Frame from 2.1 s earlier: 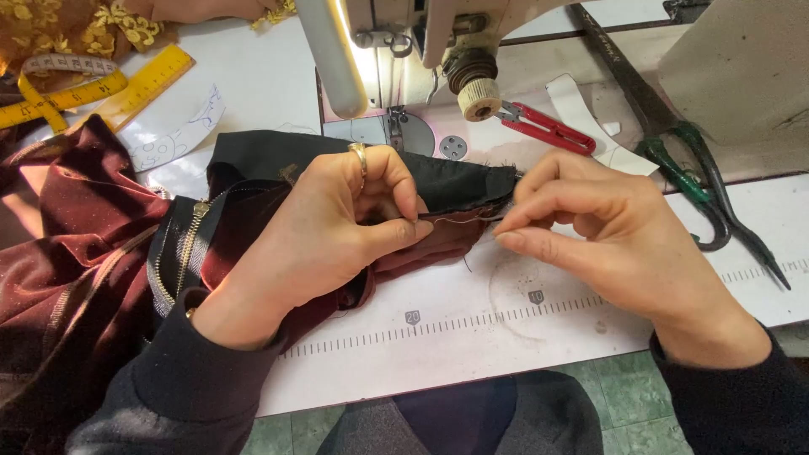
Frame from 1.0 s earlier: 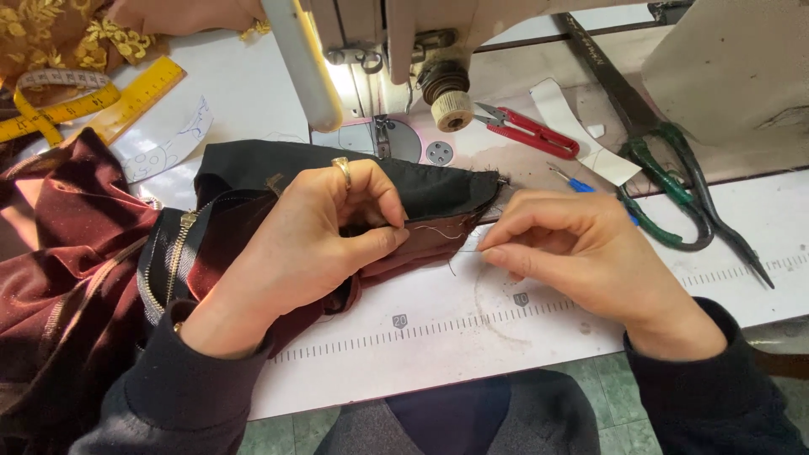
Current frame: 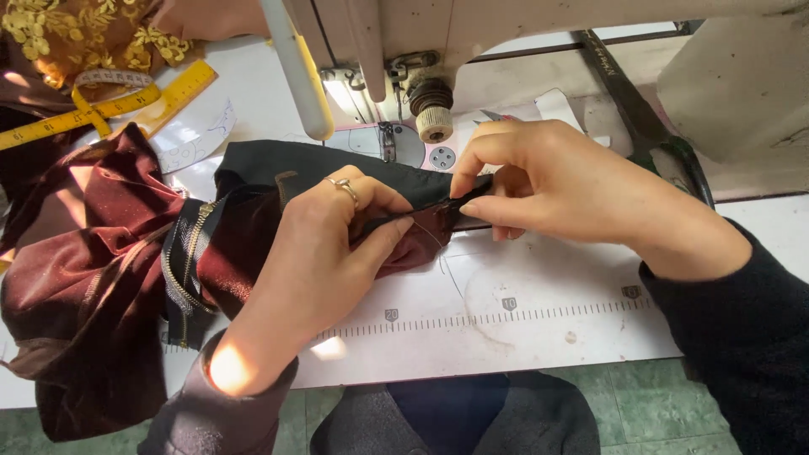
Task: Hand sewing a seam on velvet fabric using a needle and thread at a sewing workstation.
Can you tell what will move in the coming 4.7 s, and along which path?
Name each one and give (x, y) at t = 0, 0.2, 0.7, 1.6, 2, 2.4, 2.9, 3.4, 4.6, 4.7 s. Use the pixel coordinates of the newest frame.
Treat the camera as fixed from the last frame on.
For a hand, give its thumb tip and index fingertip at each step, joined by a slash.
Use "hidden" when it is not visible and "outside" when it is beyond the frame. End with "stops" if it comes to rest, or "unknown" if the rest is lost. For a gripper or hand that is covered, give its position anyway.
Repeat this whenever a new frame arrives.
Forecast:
burgundy velvet garment with dark lining and zipper: (234, 253) (231, 244) (231, 235) (246, 235) (247, 235) (254, 233) (261, 232) (231, 234) (219, 241) (220, 241)
left hand: (402, 223)/(405, 222) (402, 206)/(406, 210) (366, 204)/(398, 196) (446, 212)/(439, 215) (450, 214)/(439, 217) (439, 198)/(436, 206) (433, 181)/(432, 194) (416, 217)/(401, 194) (376, 209)/(391, 198) (375, 205)/(396, 197)
right hand: (473, 208)/(463, 206) (461, 199)/(458, 201) (469, 199)/(449, 194) (463, 195)/(459, 210) (464, 191)/(465, 208) (482, 156)/(472, 181) (471, 188)/(456, 185) (448, 195)/(443, 195) (446, 201)/(446, 202) (445, 201)/(443, 199)

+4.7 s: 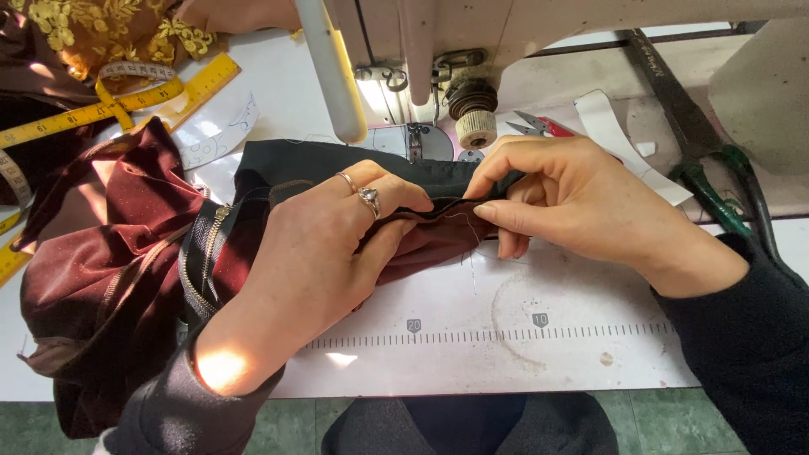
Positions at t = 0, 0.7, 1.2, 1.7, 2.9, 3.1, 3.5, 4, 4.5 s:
burgundy velvet garment with dark lining and zipper: (240, 250) (237, 249) (234, 246) (238, 245) (250, 231) stops
left hand: (403, 216)/(426, 208) (392, 225)/(418, 213) (402, 241)/(400, 222) (430, 236)/(430, 227) (444, 214)/(426, 219) (443, 212)/(425, 220) (442, 212)/(416, 227) (438, 210)/(409, 224) (441, 216)/(430, 197)
right hand: (477, 212)/(475, 210) (478, 222)/(467, 215) (475, 220)/(471, 223) (473, 222)/(469, 229) (480, 204)/(481, 212) (476, 195)/(484, 217) (470, 211)/(470, 212) (467, 206)/(477, 216) (468, 210)/(478, 220)

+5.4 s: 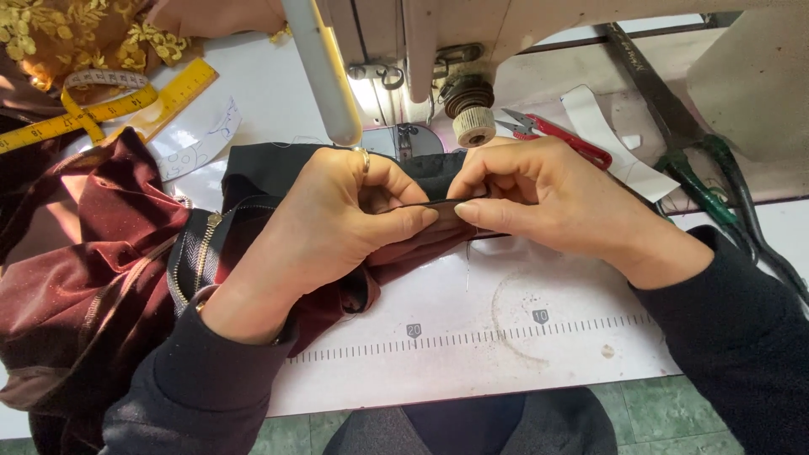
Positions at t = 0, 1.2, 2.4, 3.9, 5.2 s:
hand sewing needle with white thread: (469, 262) (469, 262) hidden (477, 235) (465, 232)
right hand: (458, 211)/(454, 216) (451, 208)/(456, 214) (493, 273)/(491, 291) (493, 244)/(480, 240) (472, 240)/(504, 260)

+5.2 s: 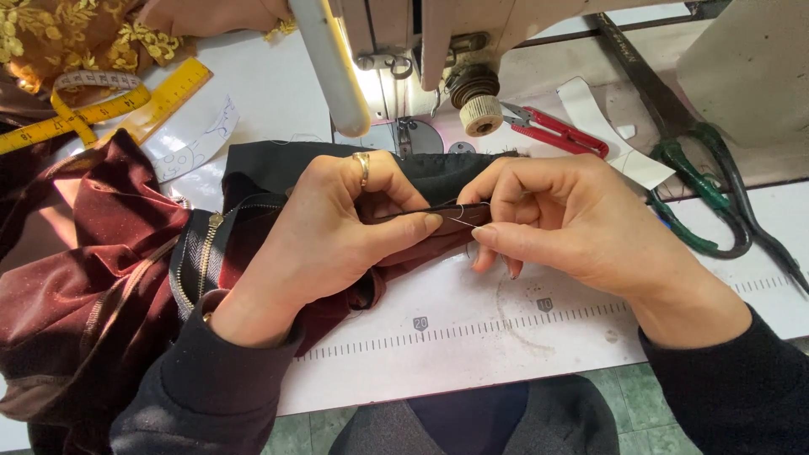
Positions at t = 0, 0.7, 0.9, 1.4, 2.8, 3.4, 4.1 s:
left hand: (435, 219)/(414, 230) (444, 223)/(419, 239) (447, 223)/(416, 242) (438, 230)/(425, 241) (425, 225)/(415, 247) (423, 225)/(416, 243) (427, 226)/(424, 240)
right hand: (475, 231)/(508, 249) (461, 227)/(500, 236) (464, 228)/(503, 234) (466, 229)/(513, 233) (455, 224)/(505, 224) (458, 226)/(508, 224) (467, 232)/(511, 229)

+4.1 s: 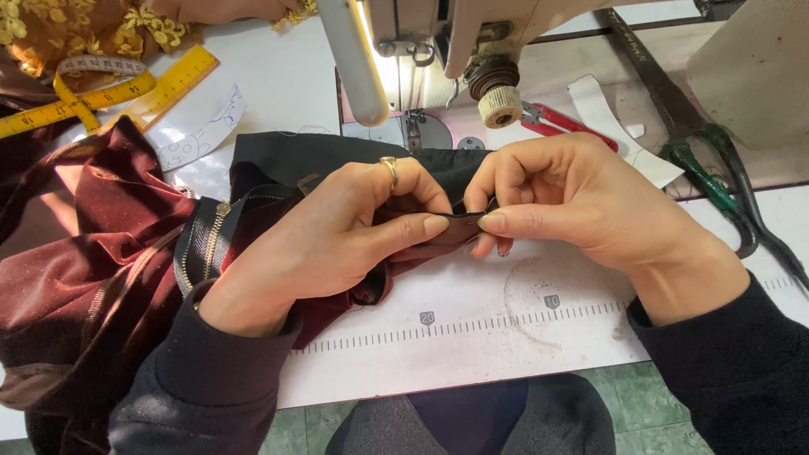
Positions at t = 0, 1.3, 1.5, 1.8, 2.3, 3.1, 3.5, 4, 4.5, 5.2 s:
burgundy velvet garment with dark lining and zipper: (243, 240) (240, 243) (236, 241) (239, 241) (243, 241) (238, 243) (239, 245) (238, 245) (236, 254) (233, 254)
hand sewing needle with white thread: (482, 215) (443, 212) (451, 217) (490, 217) (542, 245) (510, 269) (479, 215) (478, 215) (463, 216) (463, 223)
left hand: (443, 218)/(439, 232) (448, 214)/(437, 230) (445, 210)/(431, 228) (444, 213)/(434, 230) (439, 210)/(431, 225) (442, 212)/(432, 226) (439, 213)/(435, 224) (434, 215)/(430, 228) (438, 228)/(437, 230) (440, 248)/(434, 201)
right hand: (483, 226)/(528, 223) (460, 222)/(440, 214) (470, 223)/(457, 216) (523, 206)/(525, 202) (598, 218)/(611, 211) (517, 284)/(523, 298) (488, 218)/(500, 235) (487, 217)/(504, 231) (464, 232)/(477, 226) (465, 242)/(470, 197)

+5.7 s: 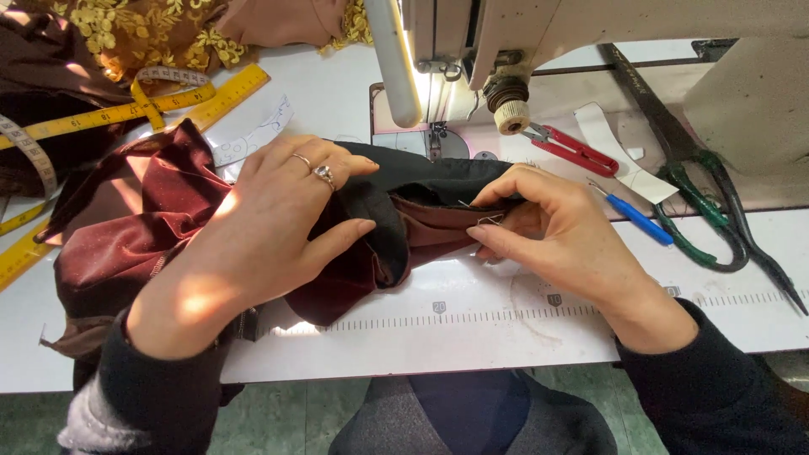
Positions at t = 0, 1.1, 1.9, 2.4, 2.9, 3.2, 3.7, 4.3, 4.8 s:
burgundy velvet garment with dark lining and zipper: (303, 259) (281, 251) (261, 230) (282, 203) (291, 191) (293, 192) (277, 194) stops
hand sewing needle with white thread: (468, 207) hidden (515, 170) hidden hidden hidden hidden hidden hidden
blue seam ripper: (633, 215) (633, 215) (633, 215) (637, 205) (639, 200) (633, 197) (466, 160) (451, 103) (476, 139)
left hand: (367, 224)/(370, 171) (462, 315)/(433, 312) (350, 210)/(403, 179) (440, 162)/(432, 186) (434, 163)/(438, 187) (422, 173)/(432, 189) (428, 164)/(437, 181) (417, 162)/(433, 180) (420, 160)/(425, 180)
right hand: (472, 233)/(477, 214) (520, 193)/(536, 187) (515, 191)/(531, 189) (509, 158)/(522, 150) (628, 234)/(625, 217) (640, 225)/(627, 202) (455, 240)/(433, 212) (477, 151)/(448, 156) (461, 175)/(442, 158)

